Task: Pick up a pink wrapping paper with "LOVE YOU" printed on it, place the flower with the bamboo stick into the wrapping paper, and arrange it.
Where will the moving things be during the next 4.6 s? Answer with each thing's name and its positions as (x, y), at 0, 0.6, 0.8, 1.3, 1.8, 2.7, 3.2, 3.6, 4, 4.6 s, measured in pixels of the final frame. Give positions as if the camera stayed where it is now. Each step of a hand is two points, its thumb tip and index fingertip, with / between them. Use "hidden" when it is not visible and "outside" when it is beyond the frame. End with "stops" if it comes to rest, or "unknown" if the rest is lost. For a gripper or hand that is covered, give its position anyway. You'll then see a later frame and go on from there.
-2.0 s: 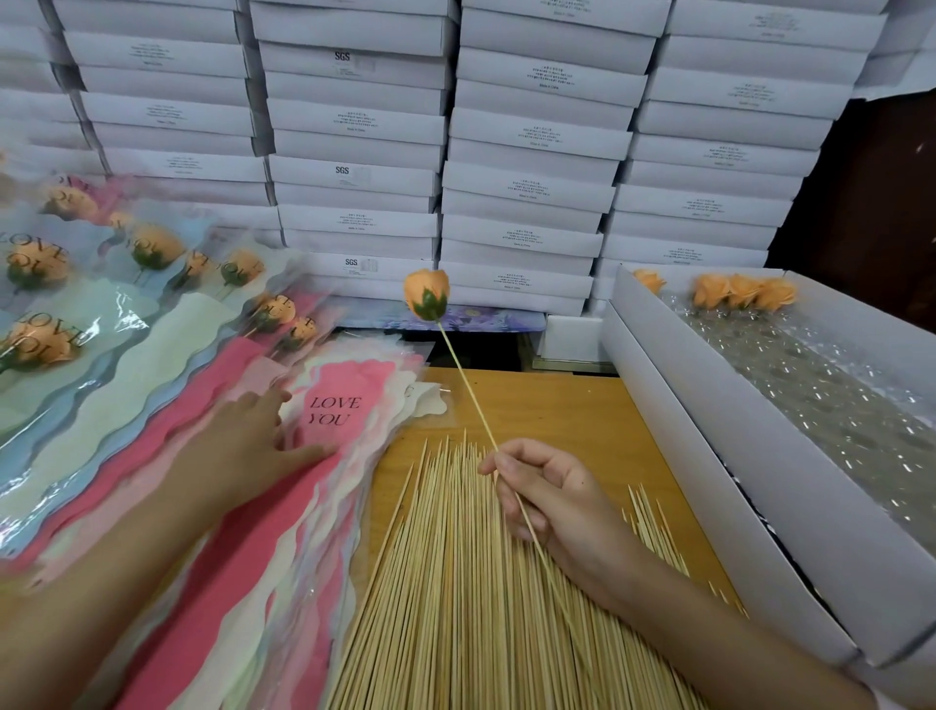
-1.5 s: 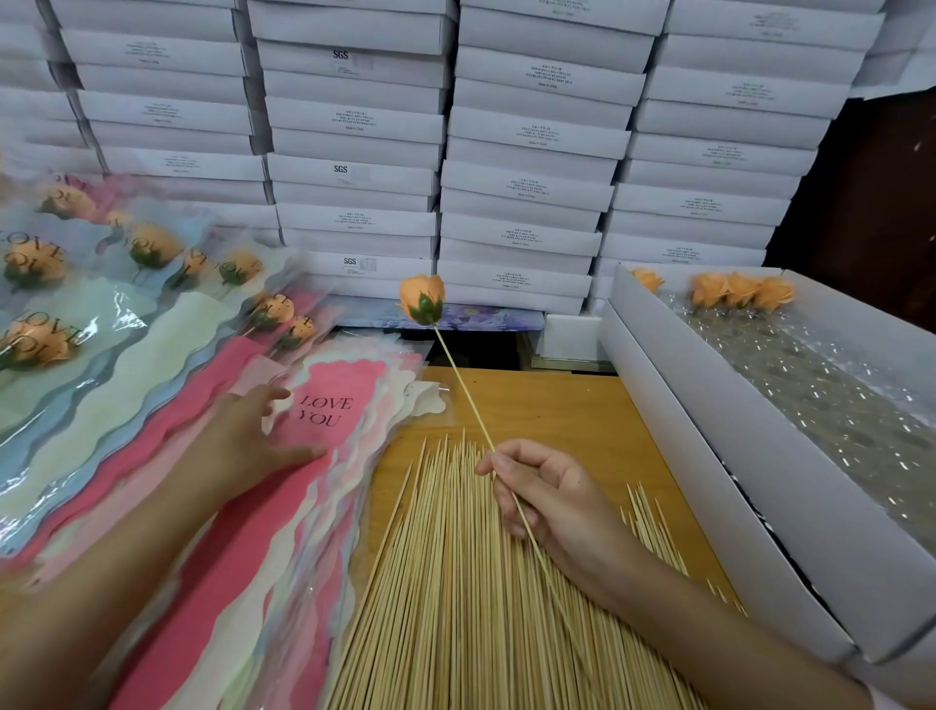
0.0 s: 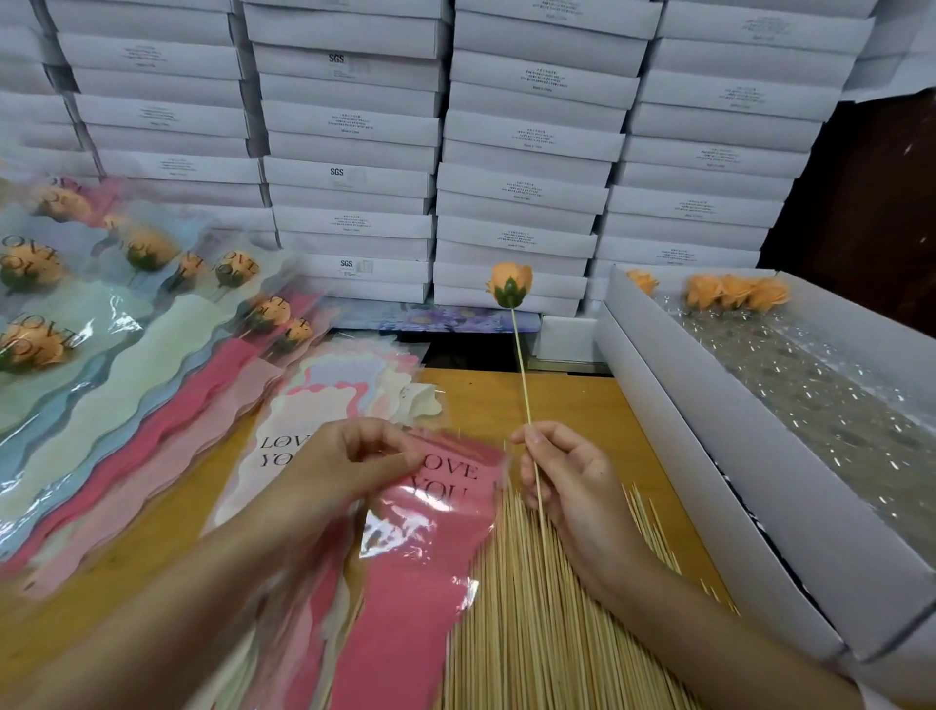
orange flower on bamboo stick: (509, 285) (495, 287) (497, 290) (519, 300) (541, 178) (641, 170) (552, 253) (514, 291) (522, 274) (556, 272)
pink LOVE YOU wrapper: (414, 586) (413, 598) (410, 611) (406, 623) (411, 643) (418, 639) (418, 633) (410, 623) (404, 611) (412, 597)
left hand: (423, 461)/(423, 464) (425, 500)/(446, 427) (416, 464)/(431, 439) (424, 473)/(431, 432) (431, 476)/(426, 458) (430, 465)/(430, 473) (422, 454)/(425, 465) (411, 441)/(411, 451) (410, 437)/(436, 429) (456, 529)/(443, 507)
right hand: (523, 433)/(507, 444) (516, 432)/(497, 447) (517, 433)/(496, 440) (514, 430)/(500, 450) (524, 360)/(507, 347) (546, 328)/(532, 318) (498, 372)/(484, 376) (458, 407)/(455, 415) (470, 397)/(464, 391) (526, 331)/(539, 302)

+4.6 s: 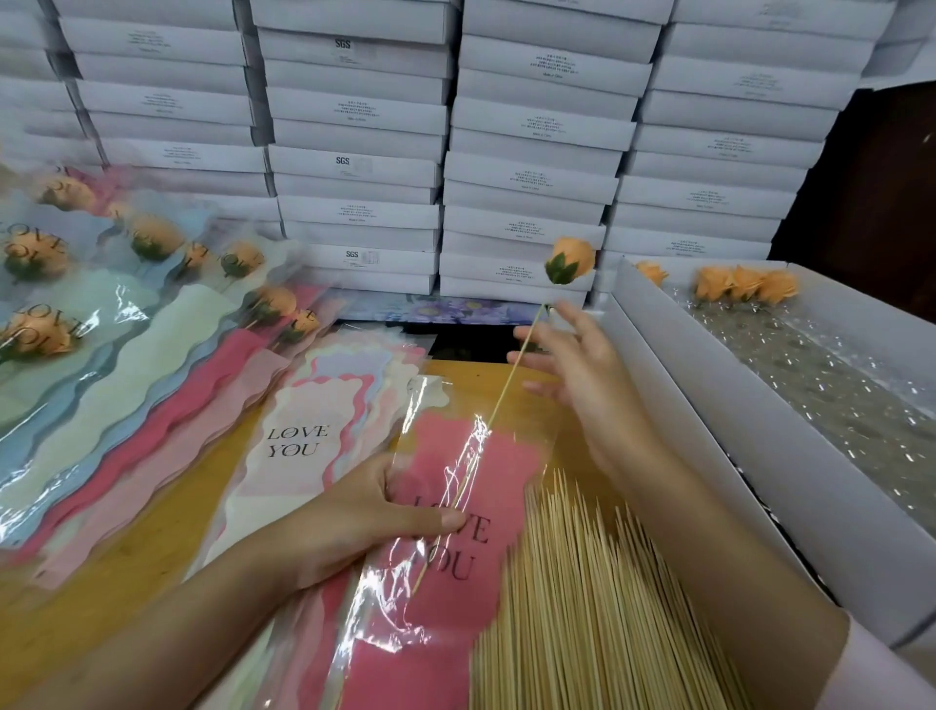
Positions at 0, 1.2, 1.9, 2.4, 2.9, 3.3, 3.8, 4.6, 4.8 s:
orange flower on bamboo stick: (569, 262) (507, 333) (520, 355) (506, 375) (479, 406) (454, 435) (447, 448) (440, 471) (441, 474)
pink LOVE YOU wrapper: (424, 589) (432, 589) (424, 588) (423, 589) (415, 585) (403, 587) (395, 585) (374, 584) (373, 583)
left hand: (468, 521)/(454, 499) (467, 503)/(459, 515) (466, 525)/(470, 492) (464, 515)/(472, 507) (458, 498)/(468, 476) (454, 467)/(468, 458) (420, 435)/(455, 451) (443, 444)/(458, 474) (440, 445)/(460, 463)
right hand: (537, 322)/(549, 293) (534, 325)/(481, 374) (536, 341)/(554, 322) (511, 363)/(506, 348) (484, 381)/(478, 383) (451, 403)/(457, 405) (445, 419)/(467, 415) (464, 391)/(472, 408) (441, 425)/(452, 418)

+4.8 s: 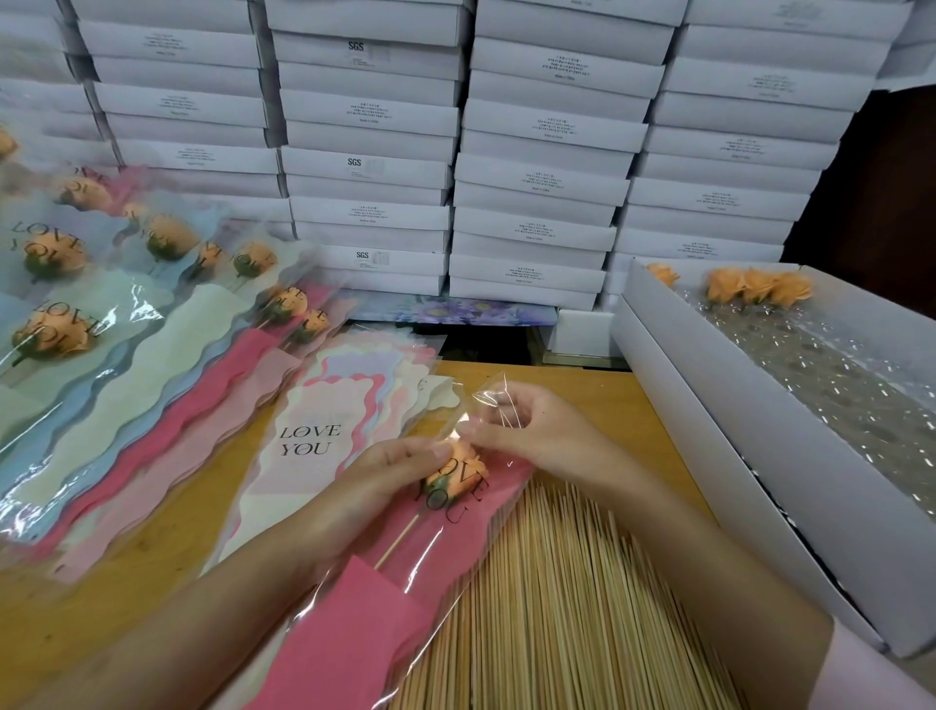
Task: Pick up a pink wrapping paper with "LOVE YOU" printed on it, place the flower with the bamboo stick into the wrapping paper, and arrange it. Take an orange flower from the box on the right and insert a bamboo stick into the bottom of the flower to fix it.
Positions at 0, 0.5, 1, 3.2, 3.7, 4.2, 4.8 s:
orange flower on bamboo stick: (453, 474) (437, 494) (434, 501) hidden (38, 185) stops
pink LOVE YOU wrapper: (386, 583) (383, 583) (381, 579) hidden (74, 192) stops
right hand: (454, 425)/(464, 418) (462, 429)/(479, 434) (463, 418)/(487, 421) (593, 373)/(588, 367) (581, 379)/(573, 371) (576, 384)/(565, 373) (465, 426)/(463, 425)

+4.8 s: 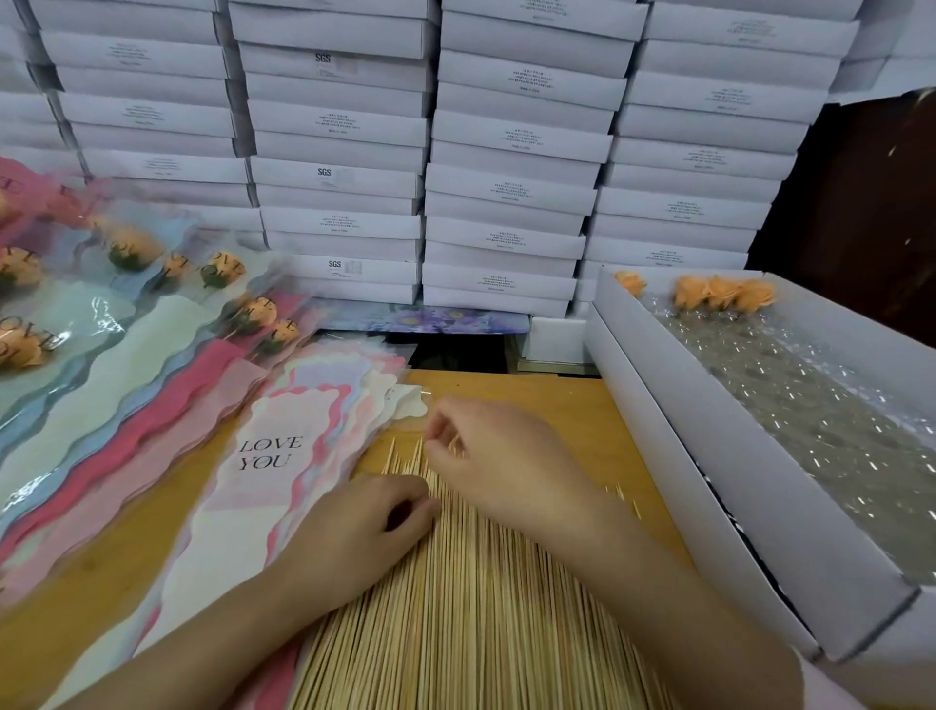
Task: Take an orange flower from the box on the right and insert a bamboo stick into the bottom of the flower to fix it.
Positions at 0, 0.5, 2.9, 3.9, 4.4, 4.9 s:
orange flower: (629, 281) (629, 281) (523, 461) (404, 430) (408, 437) (408, 438)
left hand: (438, 497)/(406, 533) (446, 497)/(416, 527) (436, 482)/(404, 524) (416, 448)/(412, 438) (414, 451)/(422, 437) (414, 451)/(423, 437)
right hand: (421, 437)/(422, 436) (577, 366)/(615, 377) (540, 449)/(506, 411) (465, 482)/(460, 453) (471, 497)/(463, 455) (486, 484)/(470, 454)

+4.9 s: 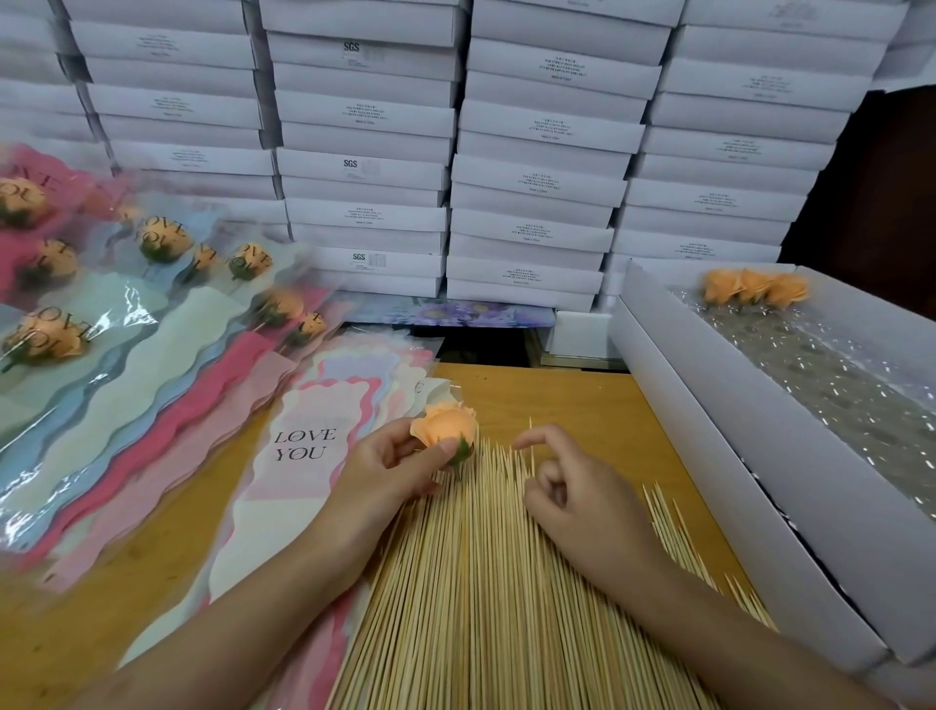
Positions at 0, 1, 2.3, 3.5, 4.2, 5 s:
orange flower: (446, 430) (432, 426) (440, 427) (334, 319) (331, 246) (345, 262)
bamboo stick: (535, 542) (575, 526) (555, 551) (499, 487) (485, 446) (488, 451)
left hand: (454, 444)/(459, 430) (440, 431)/(444, 416) (449, 430)/(455, 411) (338, 327)/(350, 329) (281, 332)/(306, 327) (326, 436)/(311, 386)
right hand: (523, 478)/(508, 447) (529, 451)/(511, 399) (489, 486)/(452, 471) (495, 494)/(471, 486) (499, 478)/(481, 476) (505, 478)/(482, 479)

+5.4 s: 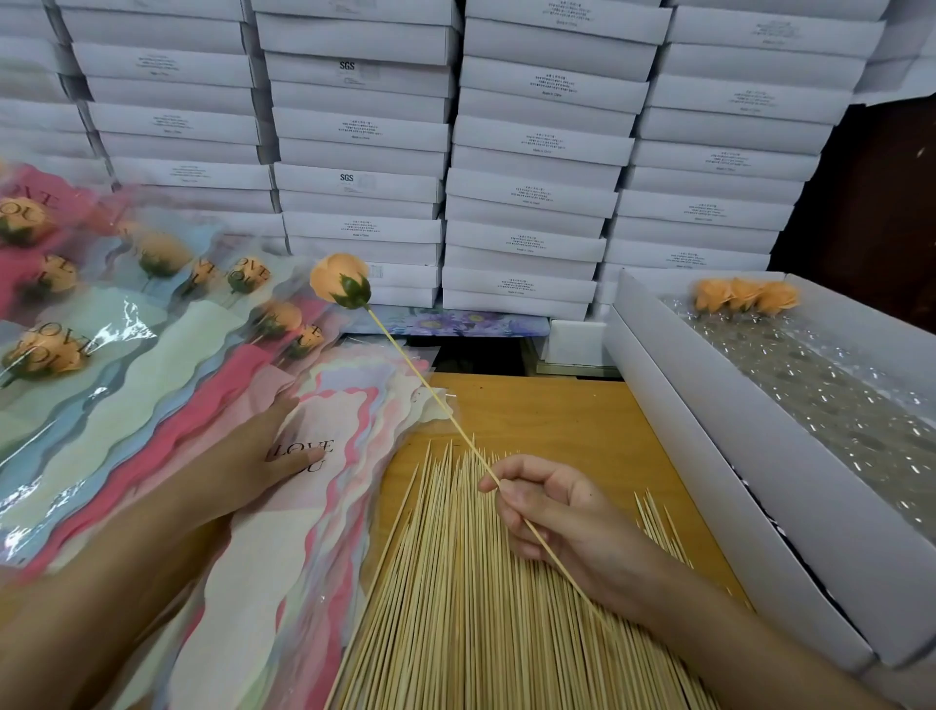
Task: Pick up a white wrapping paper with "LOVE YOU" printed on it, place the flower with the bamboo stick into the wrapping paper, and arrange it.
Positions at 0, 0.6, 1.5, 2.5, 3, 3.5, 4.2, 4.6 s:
orange flower: (341, 280) (342, 283) (390, 273) (505, 275) (513, 273) (656, 152) (656, 222) (572, 265)
bamboo stick: (483, 461) (484, 463) (513, 462) (558, 449) (555, 454) (586, 358) (559, 363) (506, 420)
white LOVE YOU wrapper: (257, 559) (255, 560) (252, 548) (427, 626) (428, 635) (440, 647) (445, 636) (442, 636)
left hand: (326, 447)/(308, 394) (323, 453)/(311, 382) (310, 430)/(322, 381) (453, 498)/(453, 490) (449, 482)/(460, 453) (448, 486)/(439, 468) (447, 472)/(445, 481) (440, 462)/(437, 471)
right hand: (499, 489)/(475, 487) (497, 489)/(475, 486) (510, 468)/(491, 468) (549, 437)/(529, 431) (546, 436)/(528, 422) (564, 382)/(567, 348) (549, 375)/(541, 361) (506, 403)/(498, 403)

